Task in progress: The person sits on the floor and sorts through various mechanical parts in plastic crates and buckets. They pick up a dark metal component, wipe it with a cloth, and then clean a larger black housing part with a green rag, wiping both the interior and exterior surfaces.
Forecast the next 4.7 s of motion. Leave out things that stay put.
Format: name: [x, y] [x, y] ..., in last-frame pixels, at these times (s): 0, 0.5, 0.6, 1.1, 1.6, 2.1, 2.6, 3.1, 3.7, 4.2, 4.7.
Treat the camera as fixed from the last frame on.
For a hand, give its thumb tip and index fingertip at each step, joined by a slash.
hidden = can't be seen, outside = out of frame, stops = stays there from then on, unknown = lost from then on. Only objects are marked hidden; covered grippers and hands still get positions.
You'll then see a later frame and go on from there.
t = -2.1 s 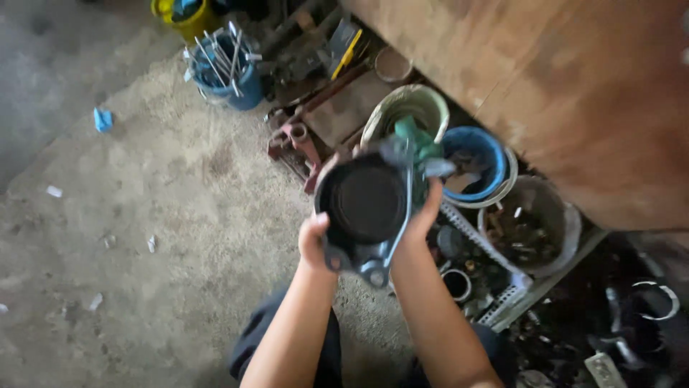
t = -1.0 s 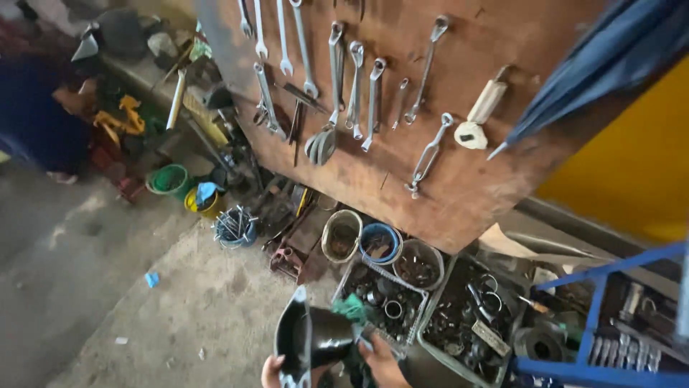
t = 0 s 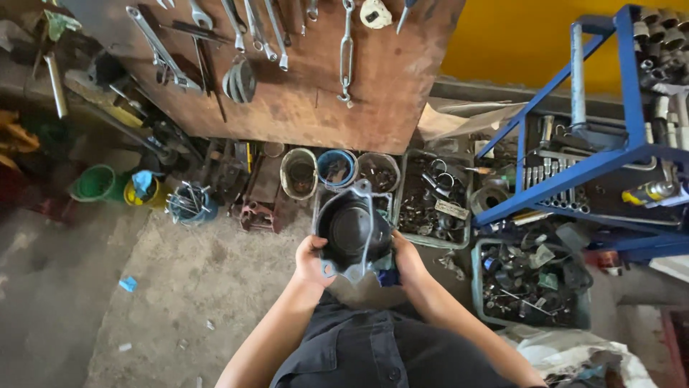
black metal housing: [352, 232] [400, 214] [402, 219] [370, 233] [341, 230] [343, 225] [337, 222] [342, 214] [346, 204] stops
green rag: [386, 246] [429, 193] [434, 196] [394, 218] [361, 217] [363, 212] [361, 214] [373, 199] [369, 188] [370, 191] [369, 181]
left hand: [321, 240]/[341, 225] [371, 221]/[387, 211] [374, 227]/[390, 215] [347, 235]/[359, 215] [322, 234]/[334, 225] [325, 232]/[337, 224] [319, 228]/[330, 218] [329, 224]/[334, 218] [333, 213]/[339, 207] stops
right hand: [388, 239]/[376, 228] [435, 220]/[429, 204] [440, 219]/[431, 204] [396, 233]/[390, 218] [364, 229]/[361, 218] [364, 224]/[362, 215] [361, 225]/[357, 212] [374, 210]/[373, 206] [371, 198]/[369, 200] [372, 198]/[369, 200] [371, 194]/[371, 191]

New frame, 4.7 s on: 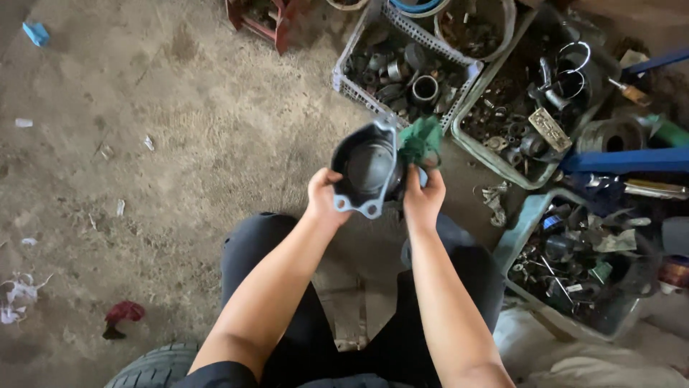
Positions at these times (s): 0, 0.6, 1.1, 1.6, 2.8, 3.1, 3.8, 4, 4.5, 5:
black metal housing: [366, 169] [357, 165] [379, 177] [341, 209] [330, 312] [337, 309] [356, 318] [339, 325] [346, 314] [337, 248]
green rag: [420, 143] [418, 161] [399, 217] [402, 246] outside outside outside outside outside [420, 332]
left hand: [335, 173]/[358, 163] [321, 168]/[352, 153] [358, 208]/[362, 152] [303, 199]/[332, 191] [275, 314]/[323, 283] [301, 299]/[345, 280] [312, 307]/[366, 293] [307, 315]/[360, 297] [304, 304]/[359, 288] [285, 238]/[331, 217]
right hand: [414, 167]/[416, 160] [412, 178]/[411, 169] [411, 186]/[401, 178] [406, 249]/[402, 238] outside outside outside outside outside [433, 346]/[426, 336]

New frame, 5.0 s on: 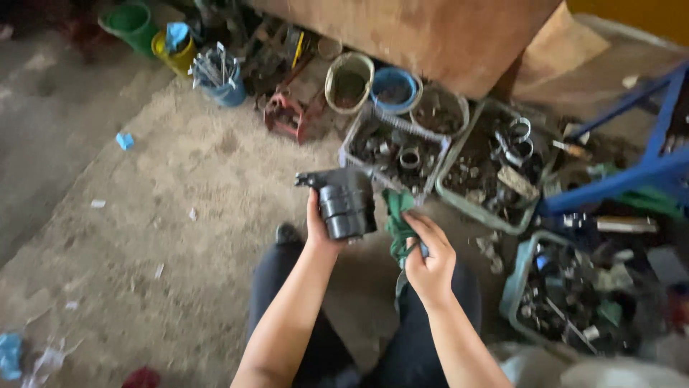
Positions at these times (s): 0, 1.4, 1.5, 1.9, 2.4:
black metal housing: [344, 203] [344, 153] [347, 156] [336, 140] [347, 153]
green rag: [399, 221] [365, 116] [365, 115] [347, 127] [388, 135]
left hand: [310, 188]/[341, 181] [324, 140]/[344, 142] [330, 142]/[349, 144] [317, 133]/[337, 132] [327, 140]/[342, 143]
right hand: [410, 237]/[403, 218] [377, 134]/[367, 114] [378, 130]/[368, 110] [362, 143]/[348, 128] [393, 140]/[394, 129]

